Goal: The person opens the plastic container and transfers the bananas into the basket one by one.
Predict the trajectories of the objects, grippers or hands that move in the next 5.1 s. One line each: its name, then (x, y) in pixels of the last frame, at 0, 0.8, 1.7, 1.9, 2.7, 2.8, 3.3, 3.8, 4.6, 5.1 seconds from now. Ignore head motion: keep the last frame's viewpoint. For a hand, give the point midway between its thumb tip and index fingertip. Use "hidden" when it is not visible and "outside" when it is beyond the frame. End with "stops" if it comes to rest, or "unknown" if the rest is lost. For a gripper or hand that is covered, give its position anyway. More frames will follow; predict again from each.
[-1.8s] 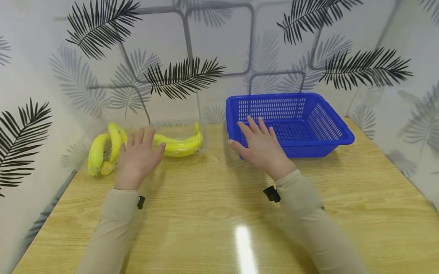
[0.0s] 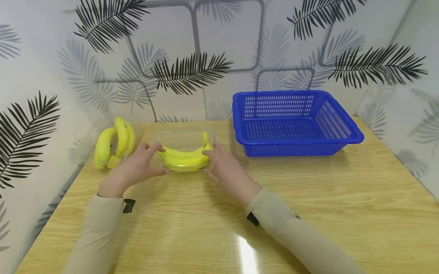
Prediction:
left hand: (172, 159) (158, 152) (161, 151) (162, 153) stops
right hand: (207, 159) (209, 154) (212, 156) (210, 156) (216, 140) (216, 137) (218, 132) (217, 127) (197, 164) (196, 163)

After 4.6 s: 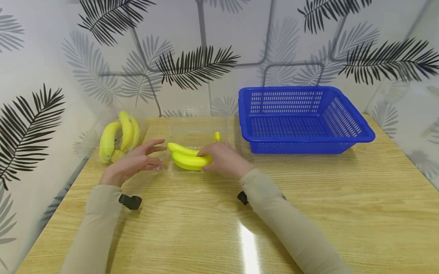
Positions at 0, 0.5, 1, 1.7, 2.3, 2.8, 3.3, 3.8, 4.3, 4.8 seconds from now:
bunch of yellow bananas: (193, 158) (194, 157) (194, 147) (229, 120) (279, 115) (285, 121) (288, 126) (288, 130) stops
right hand: (202, 161) (201, 159) (203, 148) (236, 125) (278, 119) (285, 123) (287, 128) (287, 131) (284, 123) (244, 130)

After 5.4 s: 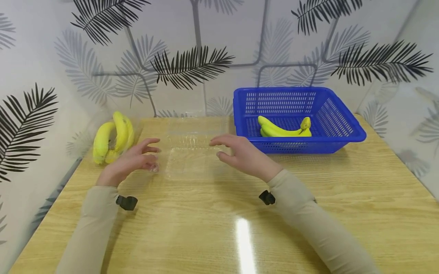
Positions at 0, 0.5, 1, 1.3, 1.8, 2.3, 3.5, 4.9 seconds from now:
large clear plastic clamshell container: (113, 138) (113, 138) (113, 138) (113, 138) (112, 136) (118, 146) (119, 144) (195, 129)
pair of yellow bananas: (124, 131) (124, 131) (124, 131) (124, 131) (123, 130) (131, 138) (130, 134) (212, 115)
bunch of three yellow bananas: (103, 142) (103, 142) (103, 142) (103, 142) (99, 139) (106, 149) (107, 145) (187, 134)
left hand: (165, 149) (149, 139) (121, 127) (98, 128) (94, 137) (105, 145) (98, 141) (168, 127)
right hand: (215, 148) (193, 154) (161, 160) (148, 161) (145, 160) (141, 161) (137, 155) (227, 124)

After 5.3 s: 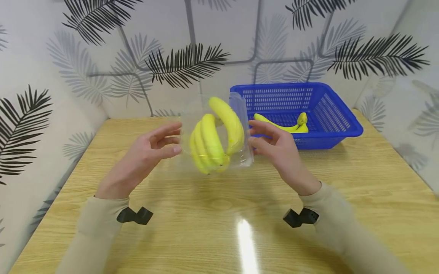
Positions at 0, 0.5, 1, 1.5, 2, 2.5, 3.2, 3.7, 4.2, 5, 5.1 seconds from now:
large clear plastic clamshell container: (215, 135) (239, 144) (263, 168) (270, 184) (269, 184) (270, 183) (268, 183) (268, 182) (267, 182) (267, 189) (266, 189)
pair of yellow bananas: (231, 122) (256, 131) (279, 152) (284, 171) stops
bunch of three yellow bananas: (207, 143) (233, 154) (255, 179) (263, 194) (264, 192) (267, 196) stops
left hand: (186, 137) (208, 148) (226, 165) (239, 178) (241, 178) (236, 173) (239, 180) stops
right hand: (247, 132) (272, 140) (287, 149) (291, 167) (291, 166) (291, 159) (259, 195) (252, 195) (245, 198) (250, 195) (252, 194)

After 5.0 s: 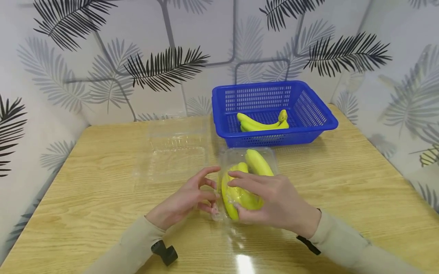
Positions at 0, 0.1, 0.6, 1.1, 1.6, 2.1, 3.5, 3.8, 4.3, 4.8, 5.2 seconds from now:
large clear plastic clamshell container: (250, 185) (250, 185) (253, 184) (259, 184) (265, 183) (265, 178) stops
pair of yellow bananas: (261, 166) (261, 166) (261, 166) (261, 166) (261, 166) (261, 166) (261, 166) (260, 164) (259, 157) (259, 155) (260, 146)
right hand: (232, 191) (234, 190) (264, 180) (307, 156) (335, 170) (324, 180) (264, 162) (259, 160) (257, 155) (256, 151) (257, 147)

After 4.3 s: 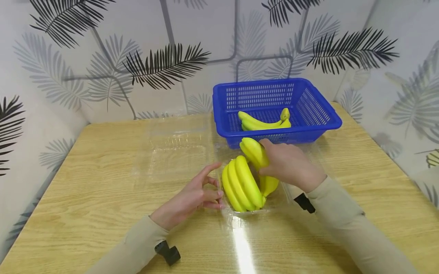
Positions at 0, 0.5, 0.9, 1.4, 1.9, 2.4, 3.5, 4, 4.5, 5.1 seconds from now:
pair of yellow bananas: (261, 159) (261, 158) (263, 148) (268, 128) (273, 108) (270, 107) (271, 109) (272, 114) (274, 113) (268, 115)
right hand: (259, 155) (257, 150) (258, 147) (265, 129) (269, 110) (266, 109) (269, 112) (273, 116) (275, 114) (268, 123)

